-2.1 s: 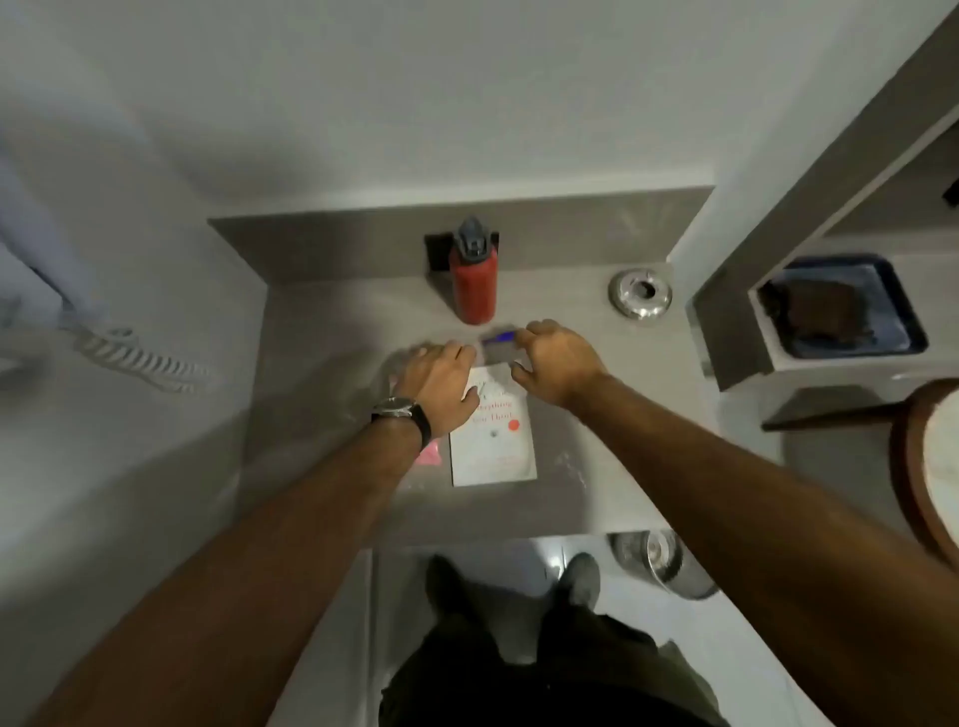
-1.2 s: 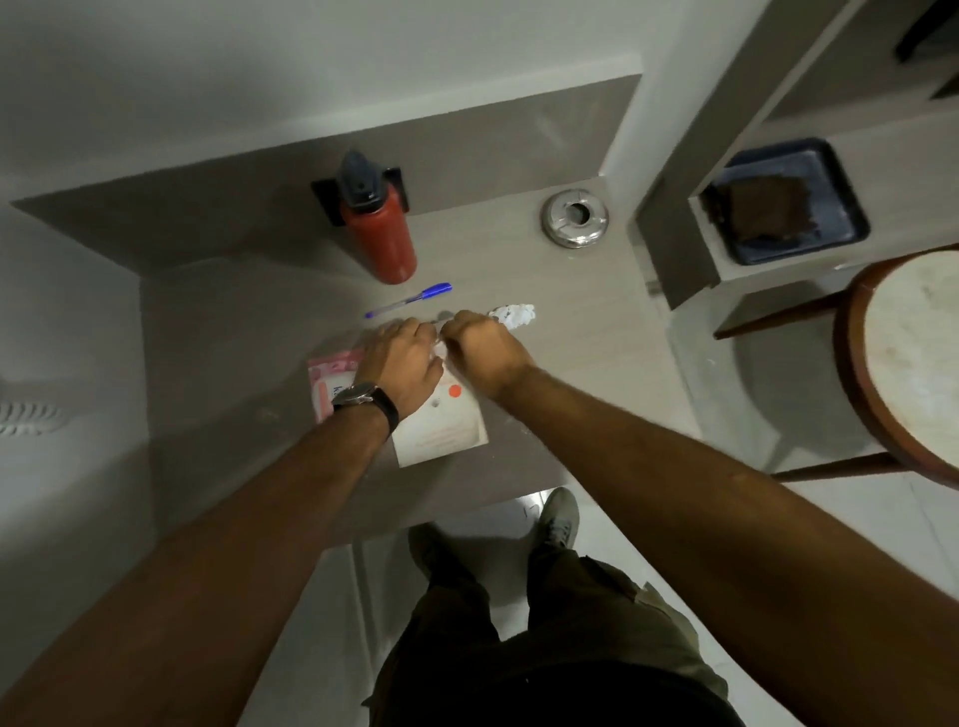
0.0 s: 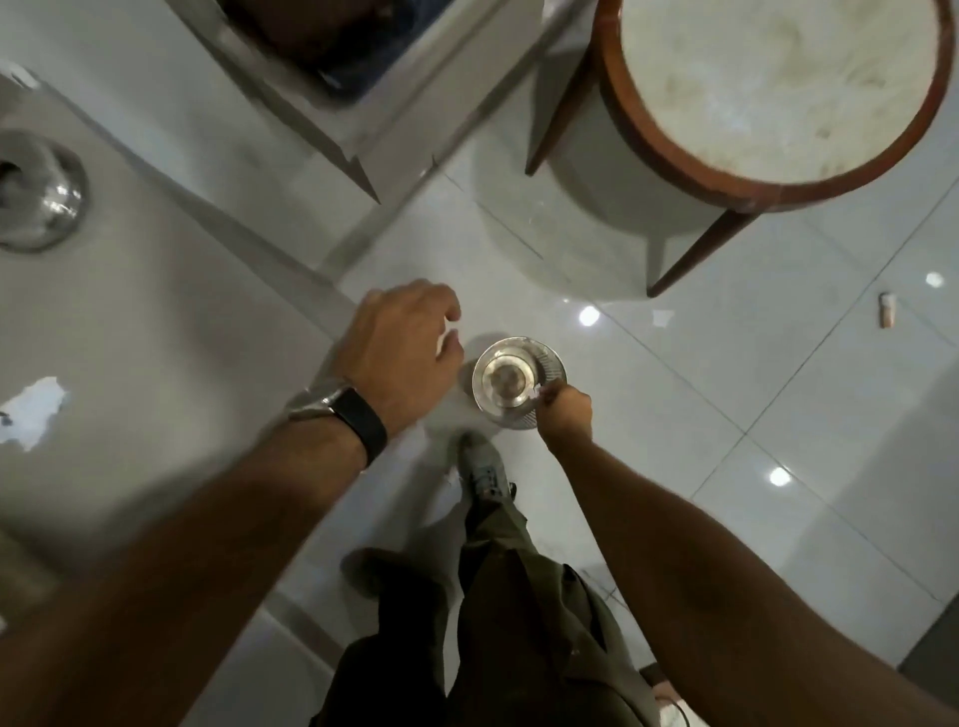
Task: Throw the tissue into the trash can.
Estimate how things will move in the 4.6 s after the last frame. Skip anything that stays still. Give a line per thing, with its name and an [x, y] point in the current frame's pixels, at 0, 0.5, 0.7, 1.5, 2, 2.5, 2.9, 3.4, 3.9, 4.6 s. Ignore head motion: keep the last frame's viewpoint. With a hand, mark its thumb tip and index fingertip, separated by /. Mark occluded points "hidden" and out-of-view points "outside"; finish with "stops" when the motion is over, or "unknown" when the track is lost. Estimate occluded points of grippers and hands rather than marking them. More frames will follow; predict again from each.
larger crumpled white tissue: [30, 412] [30, 412] [30, 412] outside [22, 426] [511, 338] [522, 374] hidden hidden hidden
left hand: [450, 334]/[452, 324] [367, 313]/[366, 290] [180, 384]/[186, 364] outside outside [88, 471]/[75, 429] [272, 365]/[273, 337] [87, 400]/[79, 359] outside outside
right hand: [551, 398]/[543, 394] [555, 390]/[549, 383] [510, 356]/[505, 353] outside [4, 452]/outside [508, 357]/[496, 348] [542, 385]/[532, 378] [516, 350]/[506, 353] outside outside

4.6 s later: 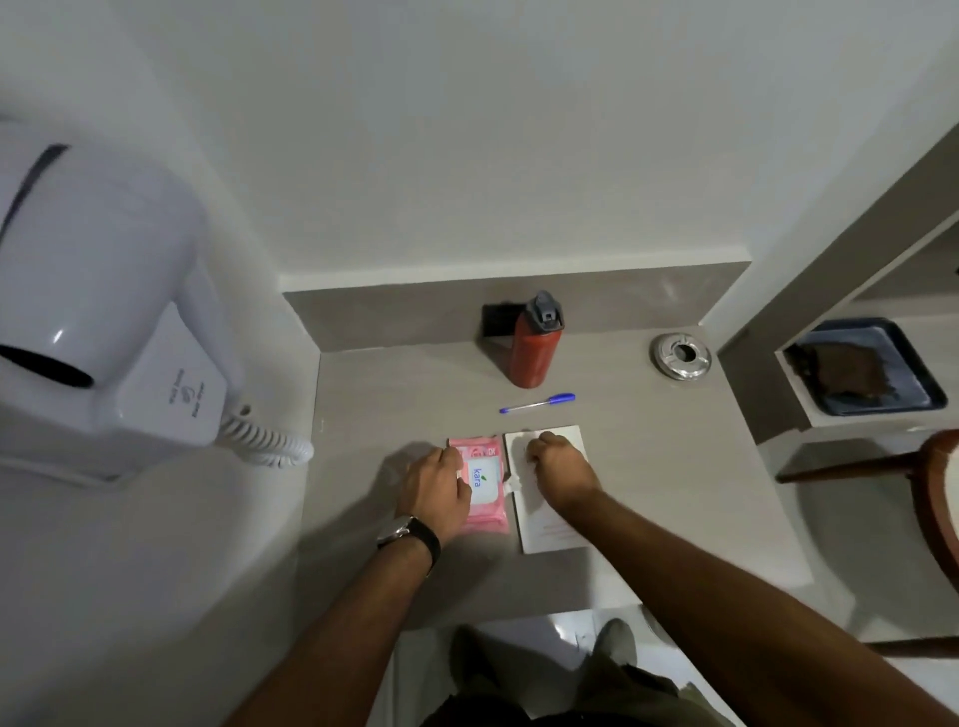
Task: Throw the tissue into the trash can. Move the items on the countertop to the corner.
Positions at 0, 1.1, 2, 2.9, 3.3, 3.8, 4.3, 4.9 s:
small white tissue scrap: [511, 484] [823, 528] hidden hidden hidden hidden hidden hidden
left hand: [459, 482]/[460, 472] [752, 496]/[760, 489] [786, 520]/[794, 511] [506, 488]/[507, 476] [437, 538]/[437, 528] unknown
right hand: [546, 457]/[534, 450] [856, 541]/[845, 534] [816, 625]/[802, 611] [645, 487]/[632, 470] [560, 518]/[545, 483] [602, 426]/[600, 409] [606, 475]/[598, 454] [585, 506]/[579, 492]

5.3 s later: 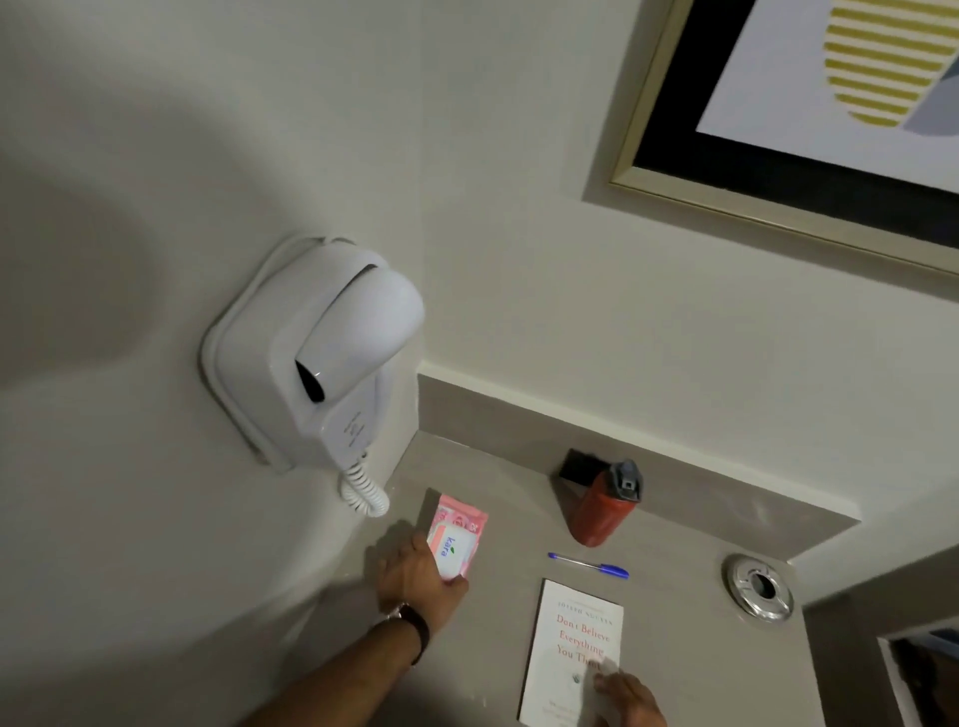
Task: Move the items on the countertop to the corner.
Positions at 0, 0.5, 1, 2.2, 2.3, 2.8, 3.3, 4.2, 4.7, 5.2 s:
pink wet wipes pack: [454, 540] [416, 508] [410, 506] [396, 523] stops
white paperback book: [572, 654] [572, 654] [572, 662] [489, 530] [469, 508] [434, 475] stops
blue ballpoint pen: [589, 565] [589, 565] [589, 565] [589, 565] [589, 565] [589, 565] [612, 570] [495, 506] [478, 478] [469, 480]
left hand: [461, 581]/[427, 555] [422, 541]/[389, 511] [412, 536]/[385, 509] [446, 533]/[446, 529] [422, 510]/[425, 504] [426, 515]/[401, 465] [481, 530]/[486, 508] [484, 527]/[475, 526] [470, 509]/[472, 500] [468, 522]/[467, 527]
right hand: [609, 715]/[599, 723] outside/[595, 708] [598, 717]/[601, 695] [508, 551]/[512, 551] [485, 524]/[489, 521] [450, 492]/[457, 488] [582, 568]/[581, 566] [557, 551]/[565, 549] [584, 520]/[631, 525] [574, 509]/[615, 500]

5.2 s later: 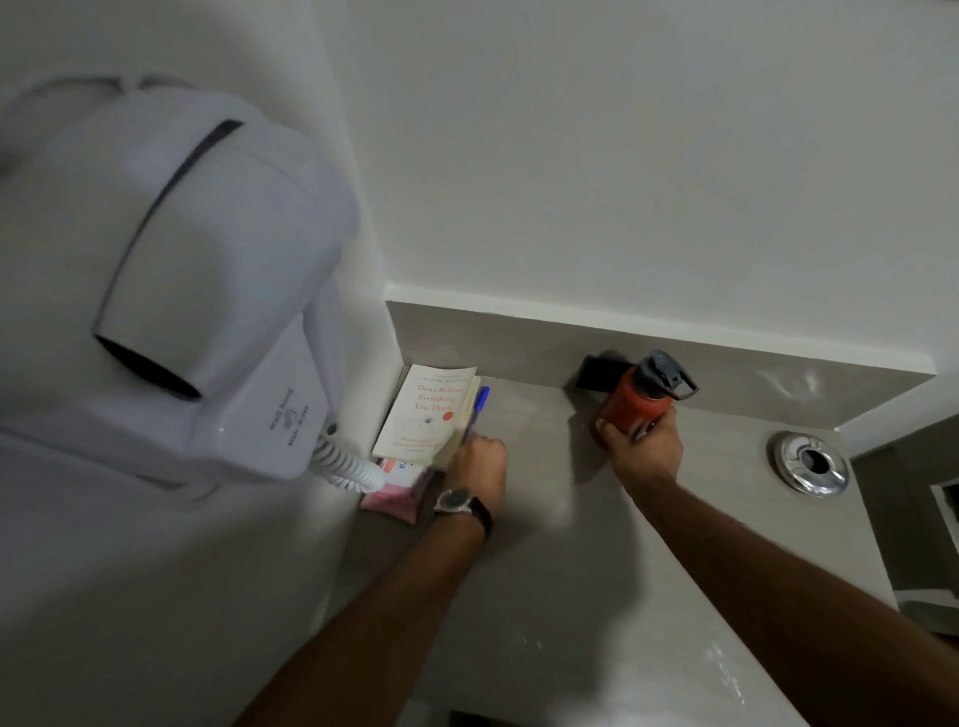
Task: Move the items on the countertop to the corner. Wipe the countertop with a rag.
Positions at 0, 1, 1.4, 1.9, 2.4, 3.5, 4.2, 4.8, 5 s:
blue ballpoint pen: [475, 414] [469, 440] stops
red water bottle: [641, 399] [508, 378] [506, 390] stops
round steel ashtray: [809, 463] [809, 463] [809, 463] [806, 459] [740, 454] [391, 587] [380, 581] [370, 575] [367, 574]
left hand: [484, 462]/[484, 467] [378, 564]/[371, 581] [383, 574]/[374, 583] [460, 533]/[450, 558] [400, 595]/[400, 611] [384, 607]/[368, 593] [809, 571]/[802, 550] [759, 584]/[761, 556] [765, 573]/[770, 549]
right hand: [602, 424]/[647, 404] [486, 420]/[515, 382] [558, 440]/[586, 400] [804, 498]/[829, 471] [773, 500]/[770, 472] [435, 622]/[419, 606] outside outside outside

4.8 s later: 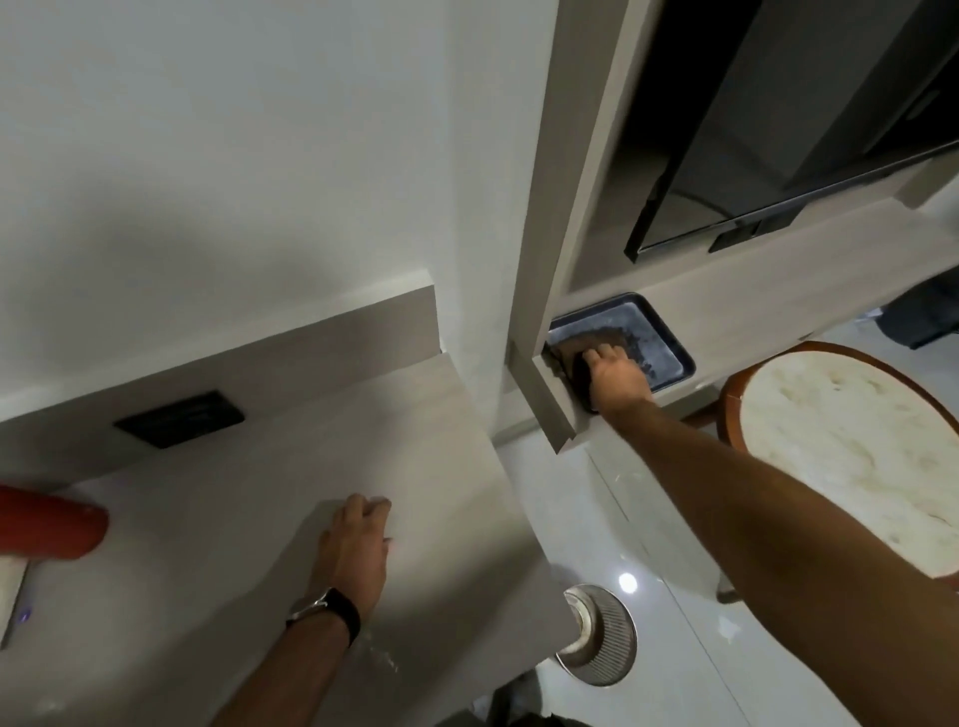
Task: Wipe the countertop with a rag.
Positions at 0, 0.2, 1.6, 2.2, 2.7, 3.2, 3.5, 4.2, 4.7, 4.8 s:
brown rag: [584, 357] [584, 360] [128, 651] [409, 614] outside [322, 459] [430, 423] [472, 572] [597, 385] [610, 349]
left hand: [387, 544]/[386, 515] [373, 539]/[379, 509] outside outside outside [173, 697]/[186, 649] [311, 594]/[321, 565] [455, 536]/[431, 525] [579, 388]/[572, 348] [591, 369]/[582, 328]
right hand: [602, 384]/[595, 354] [612, 366]/[604, 352] outside/[49, 678] [361, 672]/[368, 599] outside [296, 479]/[302, 434] [406, 436]/[419, 399] [481, 536]/[478, 513] [619, 346]/[627, 341] [628, 321]/[637, 314]

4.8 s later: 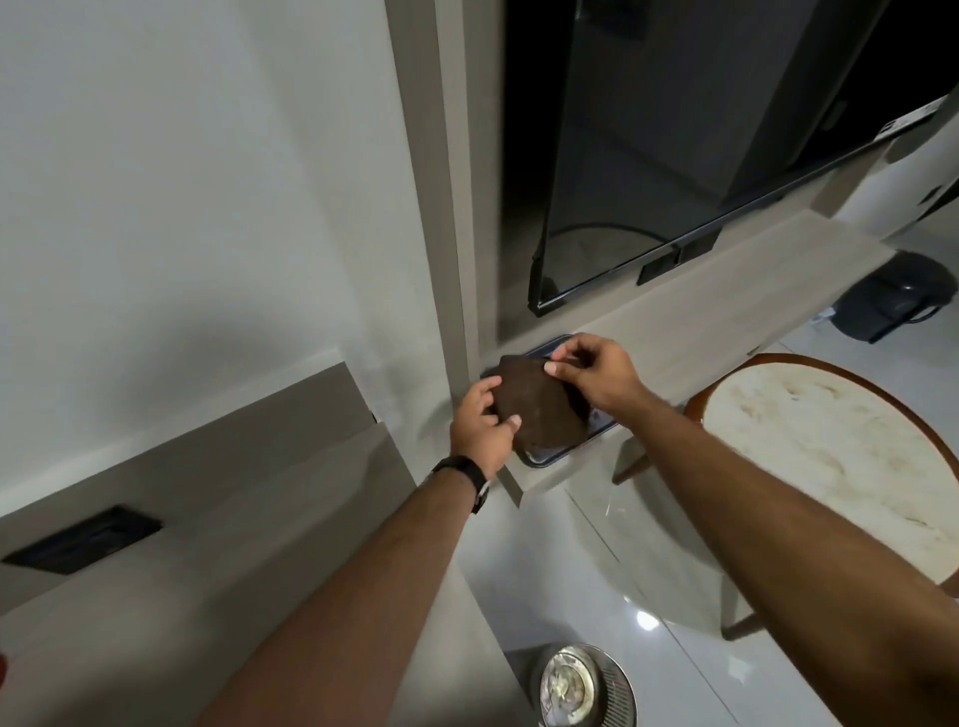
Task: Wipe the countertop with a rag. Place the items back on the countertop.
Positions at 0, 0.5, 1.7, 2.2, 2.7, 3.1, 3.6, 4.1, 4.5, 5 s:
blue ballpoint pen: outside outside outside outside outside outside outside outside [127, 666] [92, 686]
red water bottle: outside outside outside outside [53, 589] [46, 593] stops
left hand: [518, 426]/[503, 385] [439, 530]/[446, 504] outside outside outside outside outside outside [70, 701]/[91, 683] outside
right hand: [548, 372]/[556, 364] [543, 417]/[535, 402] outside outside outside/[37, 548] outside outside outside outside outside

